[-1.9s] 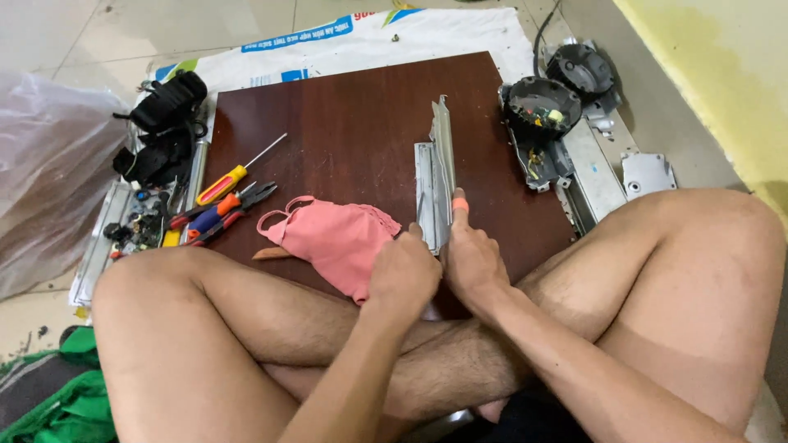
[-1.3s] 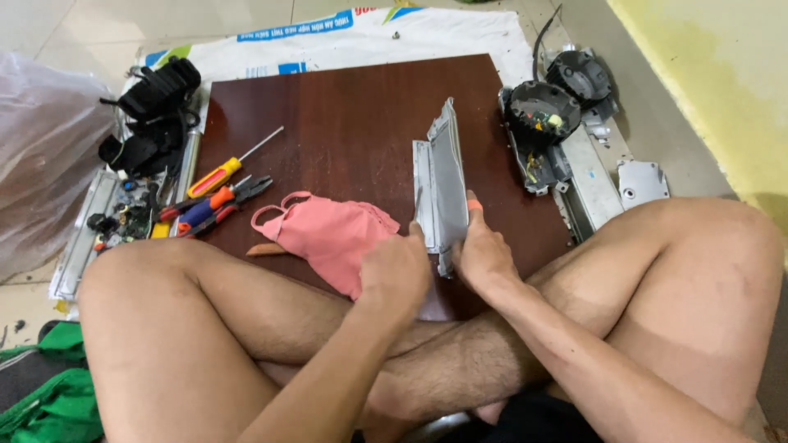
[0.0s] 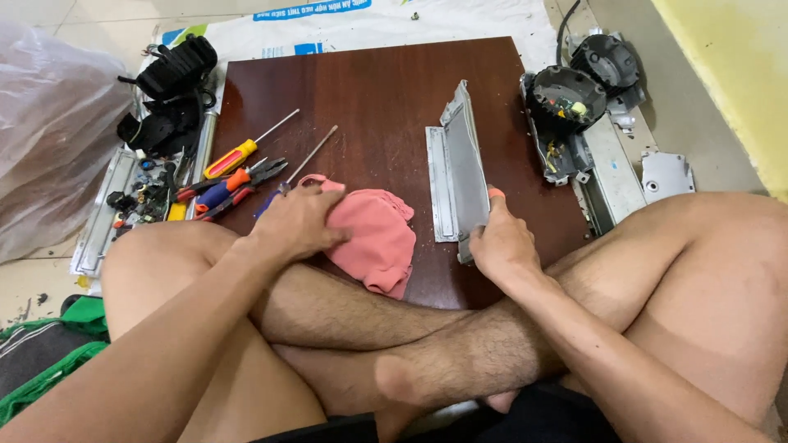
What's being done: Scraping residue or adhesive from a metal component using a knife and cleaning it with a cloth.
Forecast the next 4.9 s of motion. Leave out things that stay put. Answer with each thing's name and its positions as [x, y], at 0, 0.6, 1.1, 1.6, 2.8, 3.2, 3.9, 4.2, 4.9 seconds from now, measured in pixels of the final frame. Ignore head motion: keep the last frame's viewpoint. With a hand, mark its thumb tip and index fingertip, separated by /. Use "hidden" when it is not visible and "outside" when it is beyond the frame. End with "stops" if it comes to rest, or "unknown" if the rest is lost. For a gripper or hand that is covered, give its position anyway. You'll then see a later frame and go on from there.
pink cloth: [367, 236] [280, 146] stops
wooden-handled knife: [273, 239] [347, 219] [354, 232] [359, 242] [358, 248] [371, 256] [382, 286] [372, 293] [390, 290]
thin blue-handled screwdriver: [293, 180] [281, 217] stops
left hand: [344, 231]/[339, 197] [351, 232]/[336, 219] [389, 235]/[385, 235] [409, 237]/[390, 240] [405, 238]/[397, 243] [405, 238]/[406, 251] [426, 247]/[423, 264] [415, 247]/[413, 262] [428, 257]/[430, 271]

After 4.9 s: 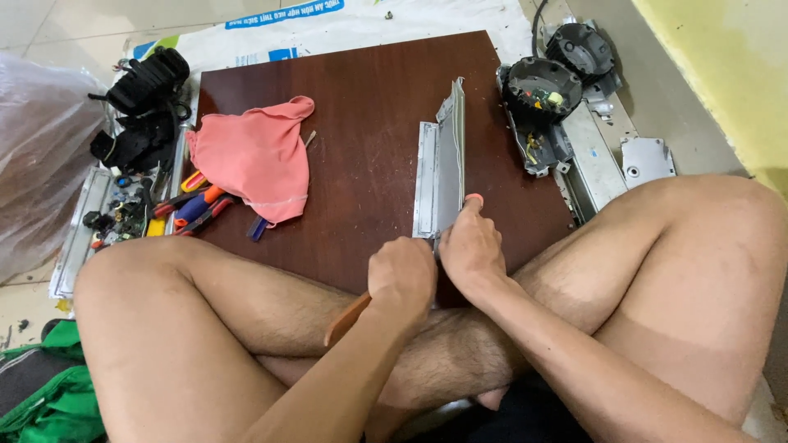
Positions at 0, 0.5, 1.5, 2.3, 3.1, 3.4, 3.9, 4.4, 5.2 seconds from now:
silver metal housing: [443, 166] [439, 169] [434, 171] [414, 187] [414, 189] [412, 191] [410, 191] stops
wooden-handled knife: [373, 295] [370, 298] [348, 290] [314, 219] [306, 215] [298, 212] [297, 212] [313, 232] [307, 235]
left hand: [409, 261]/[413, 274] [405, 259]/[406, 270] [391, 259]/[393, 267] [369, 203]/[365, 204] [361, 199]/[354, 206] [357, 199]/[349, 205] [355, 198]/[348, 207] [369, 212]/[361, 221] [362, 204]/[352, 215]
right hand: [454, 230]/[468, 210] [452, 230]/[469, 211] [450, 230]/[463, 211] [464, 244]/[461, 221] [463, 244]/[465, 227] [466, 243]/[468, 228] [471, 241]/[470, 226] [468, 246]/[468, 229] [467, 244]/[464, 230]

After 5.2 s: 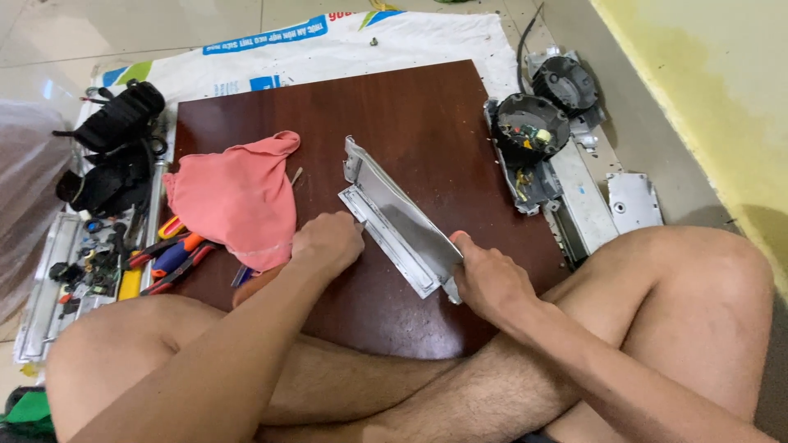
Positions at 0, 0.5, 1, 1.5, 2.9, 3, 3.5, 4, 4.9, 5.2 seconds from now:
silver metal housing: [398, 221] [401, 221] [391, 217] [396, 217] [414, 197] [429, 193] [436, 193] [430, 191] [418, 203] [419, 198]
pink cloth: [236, 197] [236, 197] [236, 197] [236, 197] [236, 197] [236, 197] [241, 184] [370, 229] [354, 216] [339, 189]
wooden-handled knife: [293, 265] [312, 272] [310, 248] [335, 296] [305, 311] [294, 304] [307, 299] stops
left hand: [351, 229]/[340, 239] [376, 255]/[368, 260] [355, 225]/[356, 230] [388, 282]/[388, 284] [364, 285]/[358, 286] [355, 273]/[342, 275] [273, 211]/[263, 217] [398, 267]/[408, 263] [375, 276]/[386, 257] [353, 206]/[312, 168]
right hand: [463, 273]/[459, 257] [457, 272]/[457, 256] [456, 271]/[452, 261] [452, 267]/[454, 249] [453, 254]/[461, 236] [459, 247]/[469, 231] [462, 249]/[471, 237] [458, 251]/[467, 236] stops

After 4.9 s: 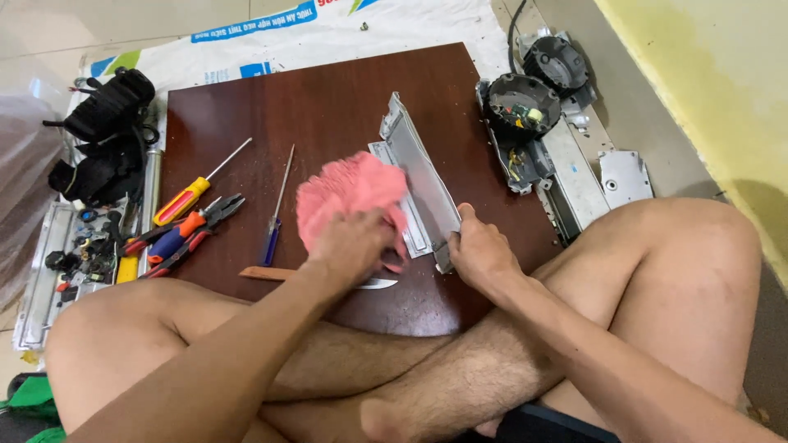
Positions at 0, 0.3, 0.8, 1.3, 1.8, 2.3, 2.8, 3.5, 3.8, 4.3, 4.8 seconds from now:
silver metal housing: [416, 185] [417, 180] [445, 181] [450, 179] [454, 182] [447, 186] [444, 184] [444, 185] [440, 185] [441, 203] [431, 229]
pink cloth: [352, 201] [337, 173] [335, 181] stops
wooden-handled knife: [308, 277] [308, 277] [321, 283] [356, 263] [368, 280] [370, 313] [410, 328] [409, 326] [396, 335] [321, 292] [321, 292]
left hand: [374, 260]/[385, 240] [351, 189]/[309, 151] [355, 275]/[356, 263] [391, 221]/[391, 226] [397, 246]/[403, 253] [394, 253]/[392, 262] [401, 260]/[400, 267] [416, 272]/[407, 274] [400, 264]/[404, 281] [280, 242]/[262, 245] [187, 212]/[184, 207]
right hand: [453, 238]/[459, 219] [454, 236]/[461, 218] [462, 236]/[473, 223] [452, 237]/[454, 236] [454, 241]/[457, 241] [444, 241]/[450, 235] [442, 242]/[448, 237] [441, 243]/[447, 239] [441, 243]/[447, 238] [455, 227]/[473, 230] [427, 259]/[443, 258]

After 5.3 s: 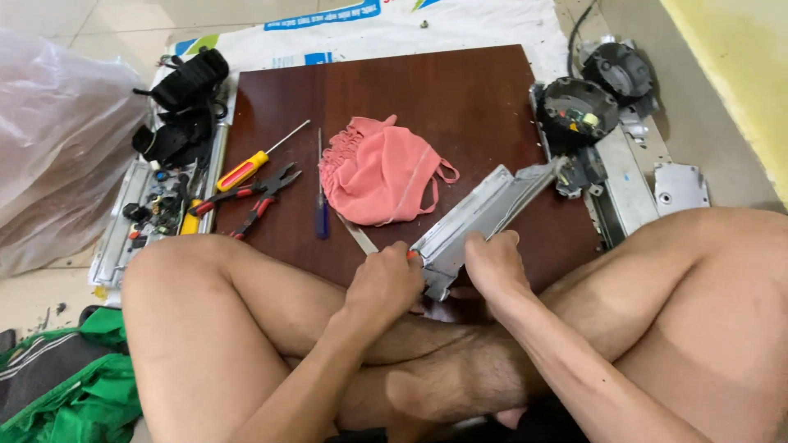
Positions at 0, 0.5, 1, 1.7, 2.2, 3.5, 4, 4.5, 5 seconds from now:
silver metal housing: [478, 224] [490, 215] [490, 210] [490, 212] [493, 210] [490, 210] [482, 210] stops
orange and blue screwdriver: [406, 260] [410, 261] hidden hidden hidden hidden hidden [427, 258] [436, 264]
left hand: [416, 258]/[406, 262] [418, 264]/[421, 267] [419, 288]/[425, 277] [427, 294]/[431, 282] [425, 290]/[430, 281] [427, 296]/[431, 284] [426, 285]/[428, 282] [431, 274]/[439, 264] [438, 292]/[442, 275]
right hand: [475, 237]/[500, 241] [491, 234]/[512, 233] [486, 229]/[512, 226] [486, 233]/[513, 229] [486, 231]/[511, 229] [486, 230]/[508, 227] stops

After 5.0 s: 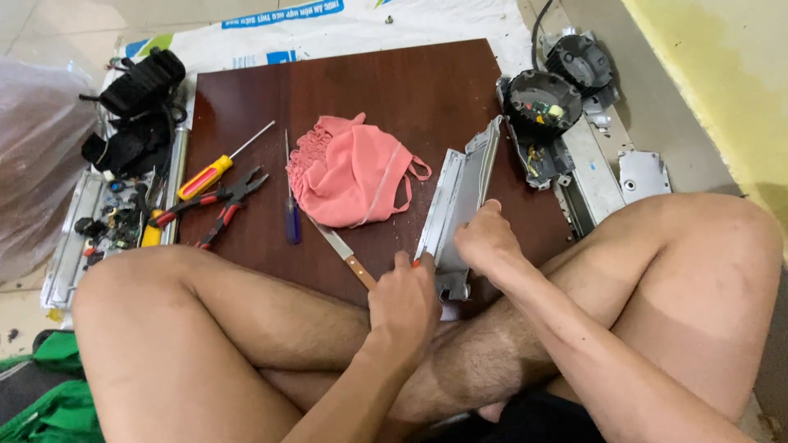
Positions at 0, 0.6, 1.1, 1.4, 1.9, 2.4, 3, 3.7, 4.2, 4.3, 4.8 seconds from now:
silver metal housing: [459, 204] [460, 206] [463, 210] [451, 218] [447, 214] [446, 213] [445, 212] [445, 211] [443, 209] [442, 209] [449, 203]
orange and blue screwdriver: [415, 263] [414, 262] [414, 261] [396, 241] hidden hidden hidden hidden hidden hidden hidden
left hand: [418, 291]/[421, 274] [410, 276]/[419, 263] [415, 265]/[426, 254] [401, 251]/[404, 227] [402, 262]/[408, 254] [403, 269]/[409, 261] [404, 273]/[410, 262] [404, 269]/[410, 260] [403, 272]/[410, 260] [402, 272]/[411, 260] [403, 275]/[417, 263]
right hand: [469, 226]/[484, 218] [470, 230]/[487, 222] [469, 235]/[489, 226] [465, 243]/[483, 229] [456, 261]/[479, 218] [460, 265]/[482, 214] [460, 263]/[479, 216] [460, 260]/[478, 213] [457, 260]/[475, 213] [455, 260]/[474, 212] [470, 249]/[482, 207]

